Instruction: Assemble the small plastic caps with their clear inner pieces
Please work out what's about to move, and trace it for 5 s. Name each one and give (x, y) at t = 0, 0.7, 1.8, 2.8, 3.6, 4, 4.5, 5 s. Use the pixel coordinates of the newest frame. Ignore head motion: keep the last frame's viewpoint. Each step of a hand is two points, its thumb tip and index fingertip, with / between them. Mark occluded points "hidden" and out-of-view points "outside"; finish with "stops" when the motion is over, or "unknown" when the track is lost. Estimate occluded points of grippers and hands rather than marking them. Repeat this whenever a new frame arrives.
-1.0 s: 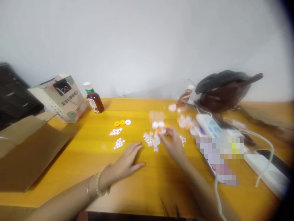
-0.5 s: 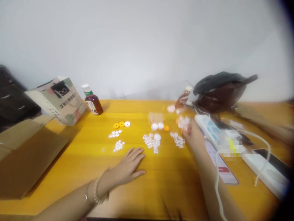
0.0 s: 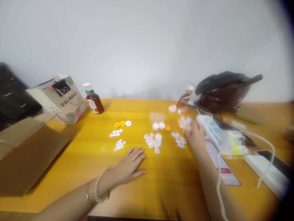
yellow-orange round cap: (117, 125) (117, 125) (117, 125) (116, 124) (137, 154) stops
small white round inner piece: (112, 135) (112, 135) (134, 150) (137, 155) hidden hidden hidden hidden
left hand: (145, 173)/(147, 156) (140, 174)/(144, 158) (131, 149)/(133, 149) (119, 127)/(117, 124) (137, 160)/(140, 149) (136, 159)/(139, 149) (138, 160)/(139, 149) (101, 144)/(101, 145)
right hand: (187, 128)/(188, 123) (148, 173)/(139, 163) (147, 169)/(142, 158) (143, 163)/(139, 151) (143, 160)/(139, 149) stops

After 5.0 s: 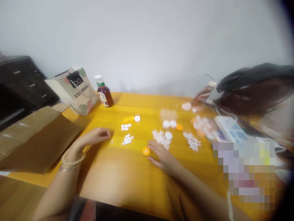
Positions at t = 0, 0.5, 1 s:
left hand: (110, 136)/(110, 138) (112, 143)/(112, 144) (113, 141)/(112, 143)

